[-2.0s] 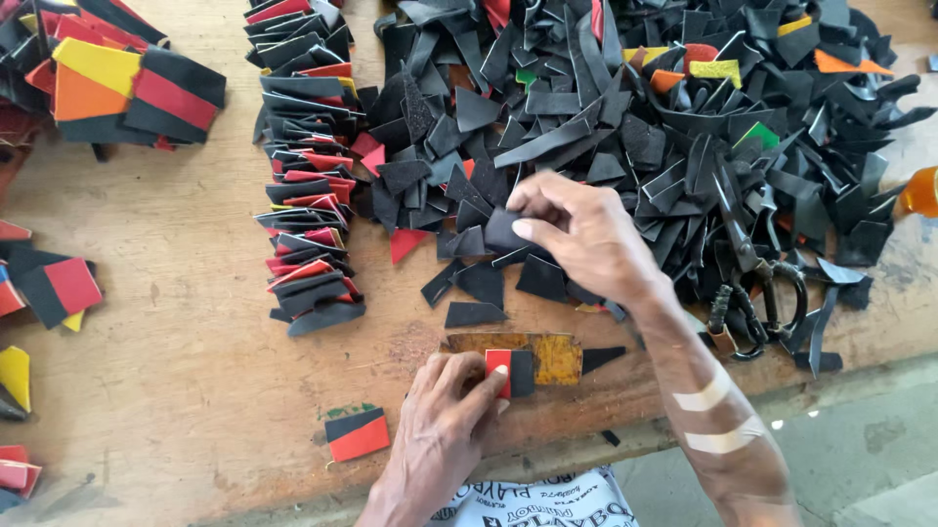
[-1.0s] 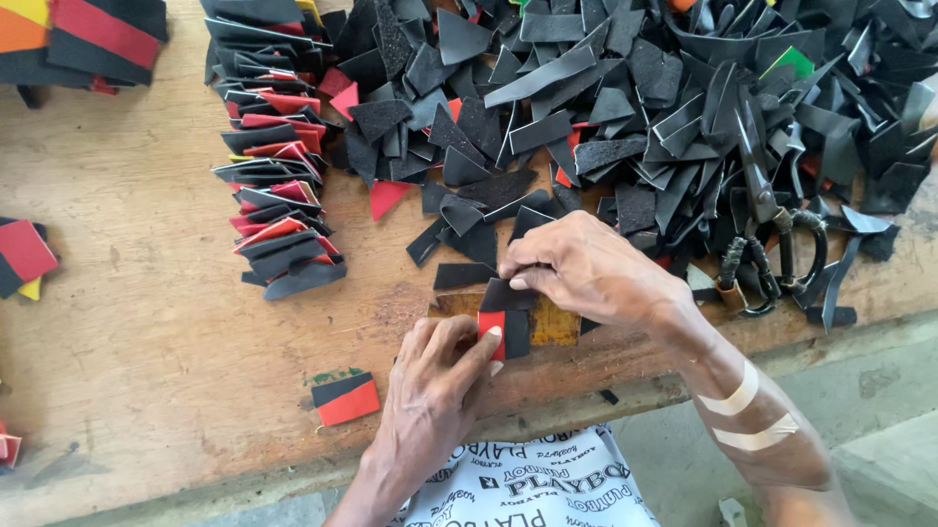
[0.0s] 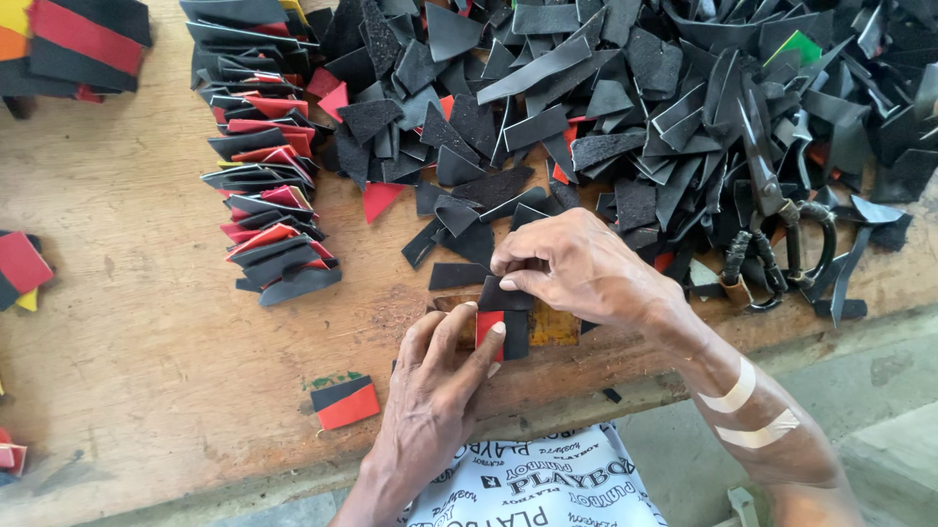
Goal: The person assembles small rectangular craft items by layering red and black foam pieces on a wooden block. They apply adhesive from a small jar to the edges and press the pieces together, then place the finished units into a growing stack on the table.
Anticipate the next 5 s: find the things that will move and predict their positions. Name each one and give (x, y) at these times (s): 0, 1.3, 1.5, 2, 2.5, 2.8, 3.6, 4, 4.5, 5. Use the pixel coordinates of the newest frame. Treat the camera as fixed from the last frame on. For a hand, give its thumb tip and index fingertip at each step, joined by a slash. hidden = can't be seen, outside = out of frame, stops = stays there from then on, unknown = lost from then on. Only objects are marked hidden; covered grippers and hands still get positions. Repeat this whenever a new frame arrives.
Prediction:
black foam scrap: (506, 294) (500, 297) (501, 293) (501, 293) (508, 302) (495, 288) (533, 280) hidden hidden hidden
heap of mostly black foam scraps: (630, 102) (630, 102) (630, 102) (630, 102) (630, 102) (630, 102) (630, 102) (630, 102) (630, 102) (650, 38)
left hand: (483, 378)/(500, 332) (489, 376)/(500, 334) (494, 375)/(488, 332) (425, 342)/(415, 310) (503, 368)/(501, 341) (496, 335)/(452, 312) (471, 312)/(444, 279) (441, 312)/(433, 294) (446, 319)/(437, 296) (426, 330)/(418, 313)
right hand: (509, 281)/(499, 262) (509, 290)/(505, 266) (557, 233)/(544, 222) (605, 247)/(608, 222) (524, 308)/(525, 281) (525, 293)/(526, 277) (553, 285)/(543, 275) outside (530, 213)/(522, 160) (543, 165)/(517, 105)

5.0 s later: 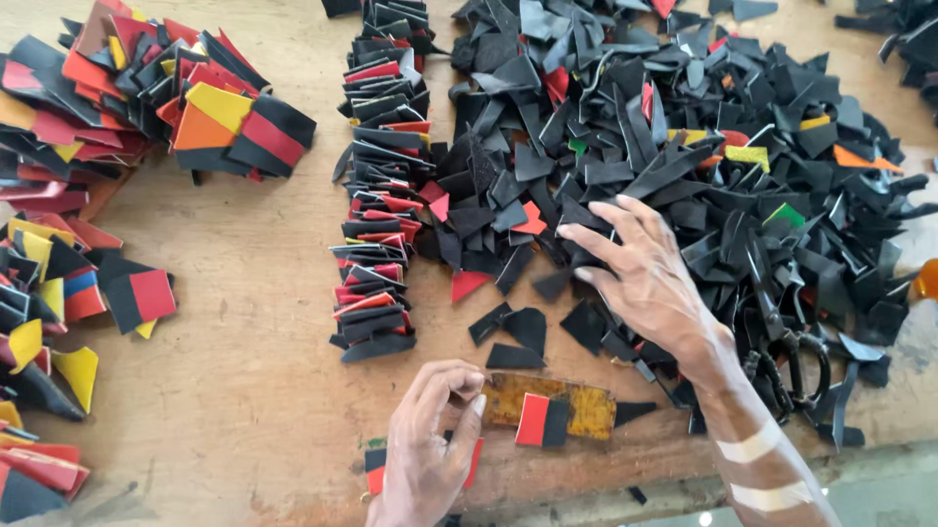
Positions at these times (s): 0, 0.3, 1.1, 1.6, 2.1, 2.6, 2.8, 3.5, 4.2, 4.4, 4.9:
tapered black foam scrap: hidden hidden hidden hidden hidden (577, 364) (561, 378) (554, 377) (550, 385) stops
heap of mostly black foam scraps: (667, 198) (667, 195) (671, 195) (674, 195) (671, 240) stops
left hand: (476, 400)/(473, 382) (473, 402)/(468, 382) (474, 403)/(473, 384) (490, 407)/(488, 380) (484, 409)/(485, 387) (529, 468)/(539, 425) (534, 477)/(537, 421) (529, 484)/(536, 422) (530, 484)/(536, 425) (528, 479)/(535, 424) (458, 411)/(454, 380)
right hand: (581, 276)/(565, 230) (616, 259)/(604, 220) (537, 264)/(528, 227) (494, 267)/(496, 224) (574, 292)/(566, 274) (585, 359)/(577, 351) (571, 373)/(565, 361) (553, 367)/(552, 360) (558, 375)/(563, 363) (565, 365)/(566, 354) (660, 353)/(654, 337)

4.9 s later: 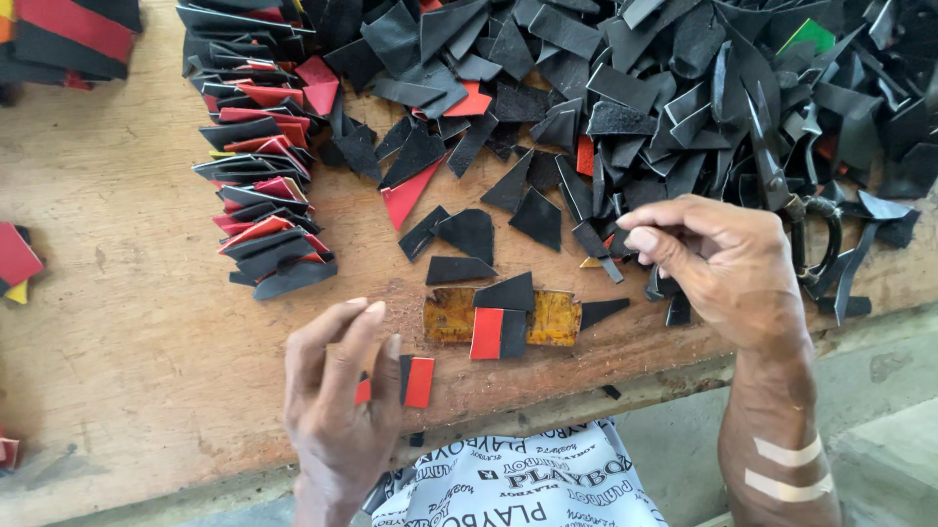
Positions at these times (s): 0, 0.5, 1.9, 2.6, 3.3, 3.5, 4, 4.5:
red and black foam rectangle: (498, 334) (498, 334) (240, 306) (246, 301) (265, 276) stops
red and black foam rectangle: (412, 381) (412, 381) (412, 381) (384, 390) (506, 321) stops
tapered black foam scrap: (506, 293) (506, 293) (385, 332) (291, 288) stops
left hand: (391, 339)/(374, 308) (504, 361)/(459, 324) (228, 294)/(203, 259) (253, 358)/(228, 335) (292, 295)/(263, 277) (288, 307)/(267, 283) (452, 363)/(434, 304) (465, 351)/(448, 280)
right hand: (634, 238)/(628, 218) (539, 290)/(531, 265) (405, 338)/(388, 314) (412, 381)/(356, 368) (517, 323)/(514, 301) (529, 312)/(524, 286) (511, 355)/(515, 293) (513, 362)/(525, 289)

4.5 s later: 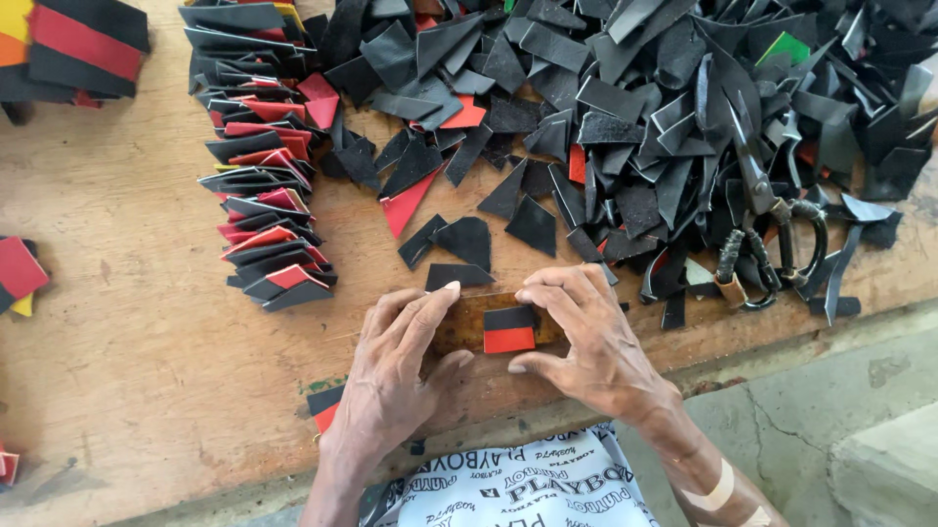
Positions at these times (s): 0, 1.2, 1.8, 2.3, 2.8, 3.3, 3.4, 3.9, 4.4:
heap of mostly black foam scraps: (638, 102) (638, 102) (655, 35) (664, 12) (661, 14) (664, 22) (675, 20) (689, 13) outside
right hand: (511, 370)/(523, 297) (478, 232)/(454, 174) (451, 153)/(464, 109) (556, 171)/(562, 154) (407, 237)/(352, 179) (449, 134)/(461, 52) (379, 155)/outside (427, 88)/(394, 27) (414, 119)/(399, 73)

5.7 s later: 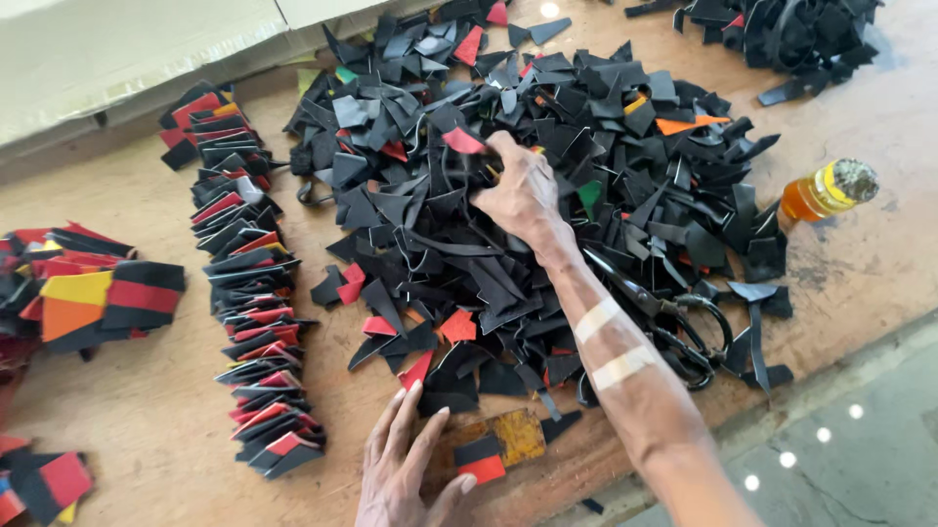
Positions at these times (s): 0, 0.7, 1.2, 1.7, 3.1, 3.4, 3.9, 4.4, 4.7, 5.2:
left hand: (471, 478)/(441, 414) (459, 496)/(442, 422) (460, 490)/(438, 418) (468, 501)/(443, 431) (437, 498)/(416, 432) (438, 500)/(417, 430) (437, 492)/(421, 429) (445, 464)/(445, 417) (447, 451)/(443, 416) (444, 448)/(441, 413)
right hand: (474, 191)/(483, 144) (514, 374)/(499, 320) (524, 306)/(513, 256) (525, 370)/(517, 346) (462, 494)/(458, 414) (472, 489)/(457, 409) (488, 488)/(463, 413) (500, 462)/(496, 408) (560, 304)/(560, 269) (515, 278)/(527, 235)

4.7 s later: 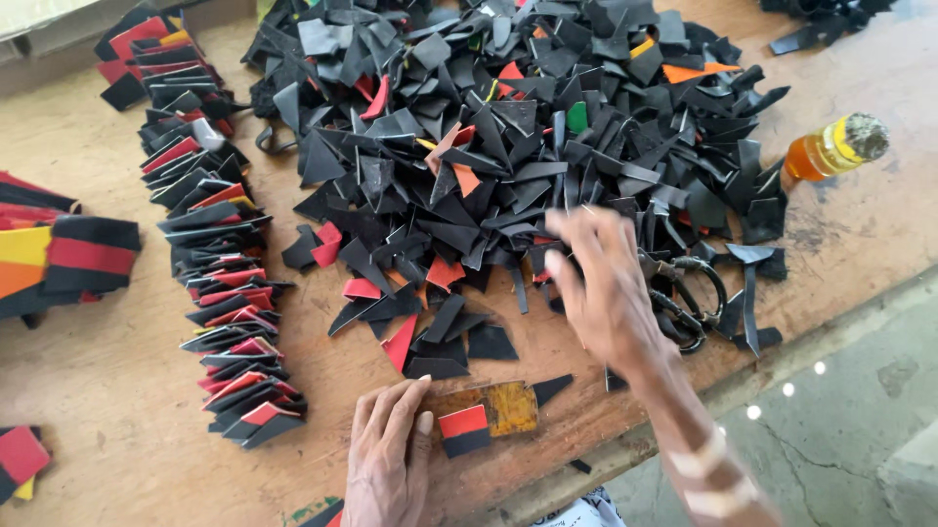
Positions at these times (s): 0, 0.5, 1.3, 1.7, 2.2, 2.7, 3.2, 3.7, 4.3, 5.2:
curved black foam scrap: hidden hidden (498, 269) (453, 373) (446, 384) (462, 342) hidden hidden hidden hidden
heap of mostly black foam scraps: (520, 146) (512, 141) (472, 192) (472, 192) (472, 192) (472, 192) (472, 192) (472, 192) (480, 169) (491, 162)
left hand: (427, 415)/(422, 379) (424, 413)/(420, 376) (426, 445)/(410, 401) (444, 458)/(436, 422) (442, 457)/(438, 426) (440, 457)/(435, 424) (442, 455)/(437, 424) stops
right hand: (548, 258)/(549, 220) (497, 230)/(511, 182) (512, 262)/(507, 233) (463, 366)/(449, 347) (450, 368)/(445, 347) (476, 341)/(460, 320) (508, 297)/(510, 250) (399, 260)/(368, 142) (512, 123)/(486, 76) (494, 296)/(485, 280)

